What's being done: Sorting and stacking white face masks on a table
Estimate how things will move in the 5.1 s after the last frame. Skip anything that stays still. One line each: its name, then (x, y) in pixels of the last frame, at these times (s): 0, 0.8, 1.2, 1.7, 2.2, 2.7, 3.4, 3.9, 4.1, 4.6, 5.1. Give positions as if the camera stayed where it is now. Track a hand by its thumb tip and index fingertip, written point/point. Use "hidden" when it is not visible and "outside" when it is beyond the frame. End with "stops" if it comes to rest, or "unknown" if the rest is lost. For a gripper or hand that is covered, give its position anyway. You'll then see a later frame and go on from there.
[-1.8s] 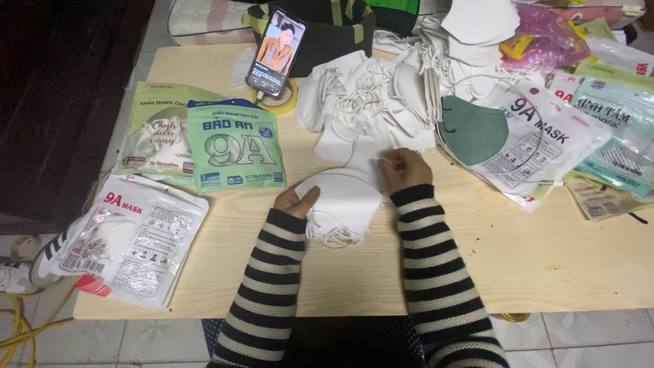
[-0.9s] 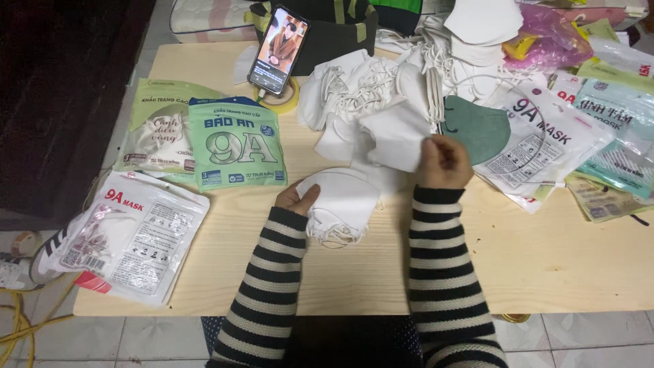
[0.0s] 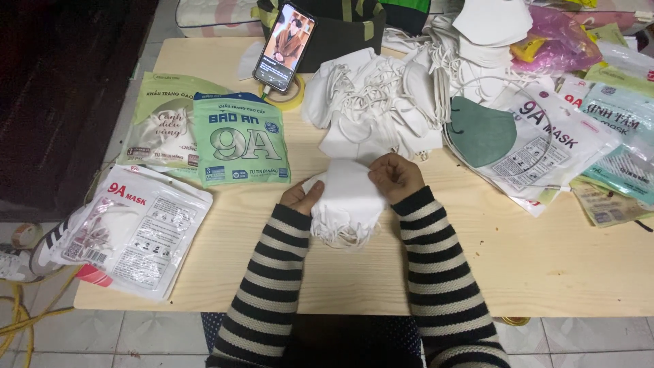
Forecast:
stack of white face masks: (345, 206) (343, 194) (289, 178) (336, 194) (343, 202) (308, 179) (344, 199) (346, 197) (346, 198) (281, 183) (310, 181)
white face mask: hidden hidden (371, 174) (395, 153) (348, 197) hidden hidden hidden hidden hidden hidden
white face mask: hidden hidden hidden hidden hidden (354, 202) (378, 177) (347, 191) (347, 192) hidden hidden
white face mask: hidden hidden hidden hidden hidden hidden hidden hidden hidden (335, 191) (373, 150)
left hand: (328, 175)/(325, 175) (324, 180)/(310, 176) (304, 181)/(294, 161) (318, 184)/(303, 160) (323, 186)/(322, 183) (277, 170)/(273, 169) (321, 177)/(320, 173) (310, 183)/(313, 176) (320, 178)/(320, 172) (268, 158)/(270, 158) (276, 169)/(282, 166)
right hand: (374, 172)/(373, 167) (382, 159)/(382, 154) (382, 176)/(399, 156) (413, 146)/(423, 142) (360, 176)/(358, 169) (350, 197)/(359, 178) (388, 168)/(398, 146) (356, 182)/(362, 166) (354, 178)/(361, 162) (351, 189)/(362, 164) (393, 148)/(406, 144)

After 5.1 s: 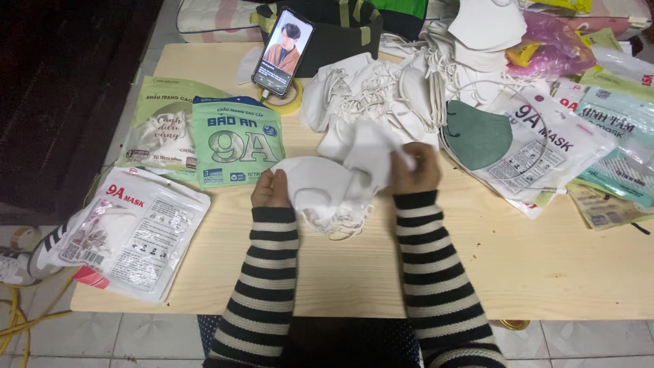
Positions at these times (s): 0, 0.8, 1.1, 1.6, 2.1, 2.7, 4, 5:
stack of white face masks: (312, 184) (326, 187) (311, 178) (317, 182) (332, 192) (305, 179) (319, 186) (305, 173)
white face mask: (374, 153) (333, 183) hidden hidden hidden hidden hidden hidden
white face mask: hidden hidden (353, 184) (381, 149) (333, 186) hidden hidden hidden
white face mask: hidden hidden hidden hidden hidden (348, 186) (389, 150) hidden
left hand: (278, 172)/(284, 170) (294, 176)/(296, 169) (277, 172)/(279, 169) (281, 171)/(283, 164) (299, 176)/(300, 167) (270, 172)/(271, 171) (285, 177)/(288, 171) (276, 163)/(285, 158)
right hand: (394, 152)/(407, 147) (369, 160)/(370, 155) (345, 192)/(353, 164) (406, 145)/(411, 145) (357, 171)/(362, 162) (344, 192)/(353, 168) (401, 146)/(412, 142) (344, 191)/(352, 169)

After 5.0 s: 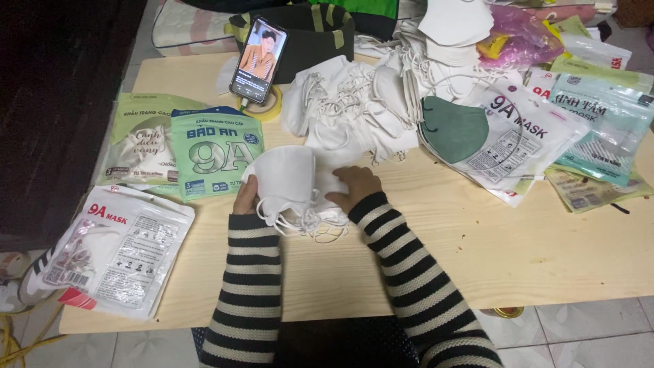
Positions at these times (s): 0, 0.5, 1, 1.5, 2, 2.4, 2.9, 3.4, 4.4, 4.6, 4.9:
stack of white face masks: (285, 180) (289, 183) (305, 198) (305, 193) (294, 185) (294, 188) (310, 200) (283, 182) (305, 198) (306, 198) (289, 183)
white face mask: (329, 188) (332, 188) (320, 183) (307, 185) hidden hidden hidden hidden hidden hidden hidden
white face mask: hidden hidden hidden hidden hidden (366, 141) (311, 192) hidden hidden hidden hidden
white face mask: hidden hidden hidden hidden hidden hidden hidden (328, 195) (308, 188) (306, 190) hidden
left hand: (254, 172)/(264, 167) (256, 174)/(263, 167) (277, 180)/(279, 172) (276, 179)/(277, 172) (264, 178)/(267, 170) (265, 177)/(266, 171) (279, 181)/(282, 175) (250, 174)/(260, 167) (273, 177)/(275, 172) (290, 182)/(285, 173) (259, 177)/(260, 170)
right hand: (328, 194)/(335, 172) (344, 183)/(344, 179) (336, 177)/(334, 178) (338, 171)/(338, 165) (335, 191)/(338, 186) (393, 147)/(394, 147) (328, 182)/(331, 180) (332, 196)/(335, 184) (331, 181)/(331, 182) (326, 186)/(328, 183) (332, 179)/(335, 173)

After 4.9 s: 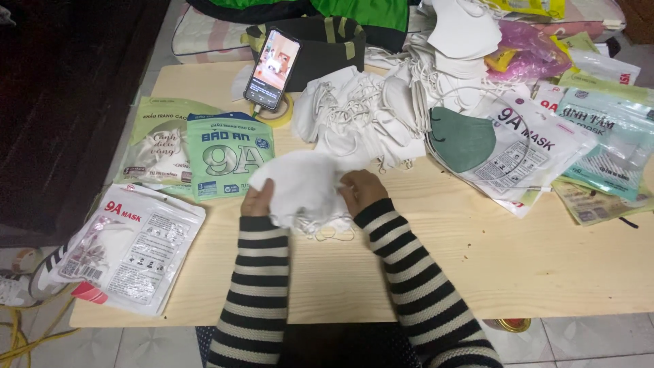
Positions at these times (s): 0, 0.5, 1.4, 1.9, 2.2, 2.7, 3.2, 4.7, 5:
stack of white face masks: (298, 187) (278, 183) (315, 203) (282, 179) (282, 183) (311, 194) (315, 206) (324, 199) (324, 204)
white face mask: hidden hidden hidden (326, 205) (323, 205) (383, 163) (316, 198) hidden hidden
white face mask: hidden hidden hidden hidden hidden hidden hidden (374, 163) (324, 194)
left hand: (270, 180)/(271, 174) (261, 183)/(264, 177) (294, 188)/(292, 178) (274, 183)/(271, 178) (267, 183)/(266, 180) (289, 184)/(259, 161) (297, 186)/(298, 176) (297, 183)/(303, 188) (303, 185)/(310, 186)
right hand: (340, 186)/(343, 179) (340, 197)/(341, 197) (333, 190)/(333, 189) (333, 207)/(334, 192) (333, 205)/(333, 200) (396, 158)/(398, 149) (331, 196)/(330, 190) (385, 159)/(387, 155) (335, 195)/(334, 190)

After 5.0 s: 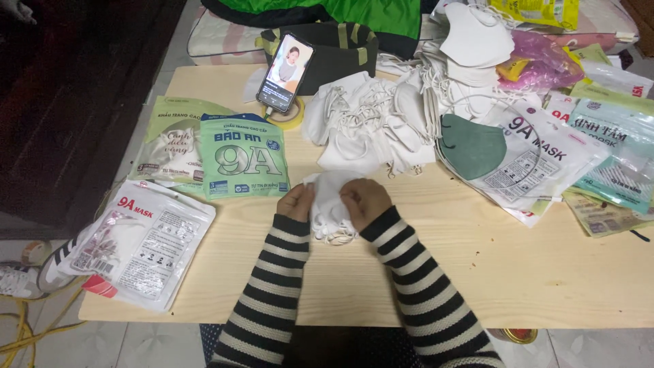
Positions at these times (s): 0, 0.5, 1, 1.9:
stack of white face masks: (331, 206) (317, 191) (303, 184) (320, 199)
white face mask: hidden hidden (336, 206) (325, 187)
left hand: (311, 187)/(318, 188) (284, 183)/(273, 184) (276, 182)/(265, 185) (308, 188)/(300, 182)
right hand: (343, 197)/(342, 193) (360, 182)/(363, 177) (346, 207)/(347, 202) (331, 199)/(335, 187)

